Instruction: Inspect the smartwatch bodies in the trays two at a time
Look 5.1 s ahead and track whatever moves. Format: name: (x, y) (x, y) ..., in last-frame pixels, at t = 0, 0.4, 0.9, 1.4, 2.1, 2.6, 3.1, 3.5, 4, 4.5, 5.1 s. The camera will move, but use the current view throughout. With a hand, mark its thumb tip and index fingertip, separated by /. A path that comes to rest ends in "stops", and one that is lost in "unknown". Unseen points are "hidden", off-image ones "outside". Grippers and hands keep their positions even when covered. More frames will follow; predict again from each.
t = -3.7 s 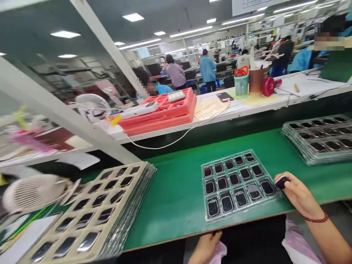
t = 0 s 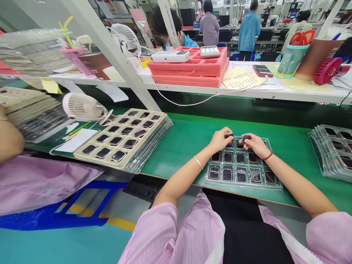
left hand: (232, 138)/(231, 136) (232, 137)/(235, 130) (235, 138)/(236, 133) (235, 138)/(236, 135) (231, 143)/(235, 134) (232, 141)/(235, 138) stops

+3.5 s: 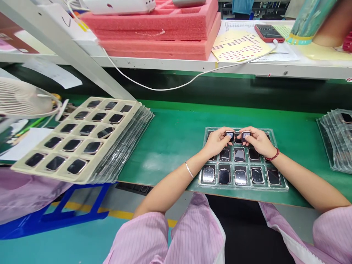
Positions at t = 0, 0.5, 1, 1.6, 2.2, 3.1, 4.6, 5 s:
left hand: (233, 136)/(234, 132) (232, 136)/(234, 132) (232, 137)/(233, 129) (230, 138)/(232, 130) (233, 137)/(232, 123) (232, 136)/(235, 133) (231, 140)/(234, 132) (232, 141)/(234, 130)

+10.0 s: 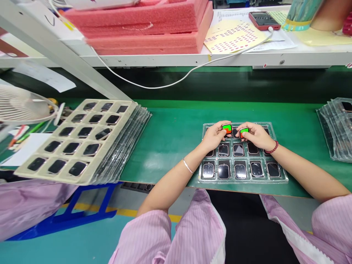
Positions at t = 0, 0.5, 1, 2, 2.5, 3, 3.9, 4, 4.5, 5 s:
smartwatch body with black screen and rose-gold case: (244, 133) (243, 131) (243, 132) (242, 130) (241, 131) (241, 132) (251, 117) (252, 117) (243, 126) (244, 130)
left hand: (227, 131)/(231, 123) (228, 135)/(232, 123) (230, 133)/(232, 127) (228, 137)/(231, 125) (228, 136)/(230, 125) (230, 135)/(232, 127) (221, 117)/(233, 127) (220, 117)/(233, 127) (231, 138)/(231, 122) (230, 136)/(233, 125)
right hand: (239, 134)/(236, 131) (240, 136)/(235, 128) (240, 135)/(235, 130) (240, 137)/(236, 128) (241, 138)/(235, 127) (240, 138)/(233, 128) (258, 109)/(242, 122) (259, 109)/(242, 121) (241, 134)/(239, 120) (241, 136)/(238, 129)

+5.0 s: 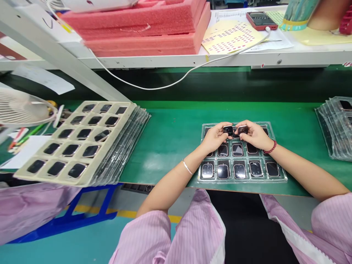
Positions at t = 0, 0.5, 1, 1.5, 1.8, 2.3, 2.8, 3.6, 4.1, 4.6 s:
smartwatch body with black screen and rose-gold case: (228, 131) (228, 131) (228, 131) (228, 131) (228, 131) (228, 131) (228, 131) (287, 251) (256, 172) (229, 129)
left hand: (229, 136)/(232, 125) (230, 136)/(232, 126) (229, 135)/(232, 126) (228, 137)/(232, 126) (228, 137)/(232, 126) (227, 138)/(232, 126) (228, 138)/(232, 126) outside (259, 197)/(268, 156) (232, 137)/(234, 125)

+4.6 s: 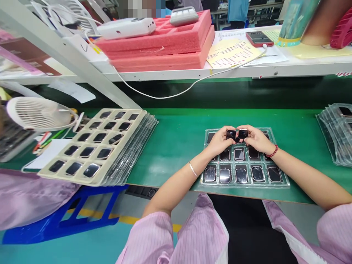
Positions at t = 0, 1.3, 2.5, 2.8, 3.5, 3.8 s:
left hand: (234, 142)/(235, 130) (233, 139)/(234, 131) (232, 132)/(233, 122) (232, 133)/(233, 122) (233, 133)/(233, 121) (235, 135)/(234, 124)
right hand: (244, 141)/(237, 131) (243, 142)/(236, 131) (243, 135)/(238, 121) (241, 135)/(238, 126) (242, 135)/(239, 126) (240, 137)/(238, 129)

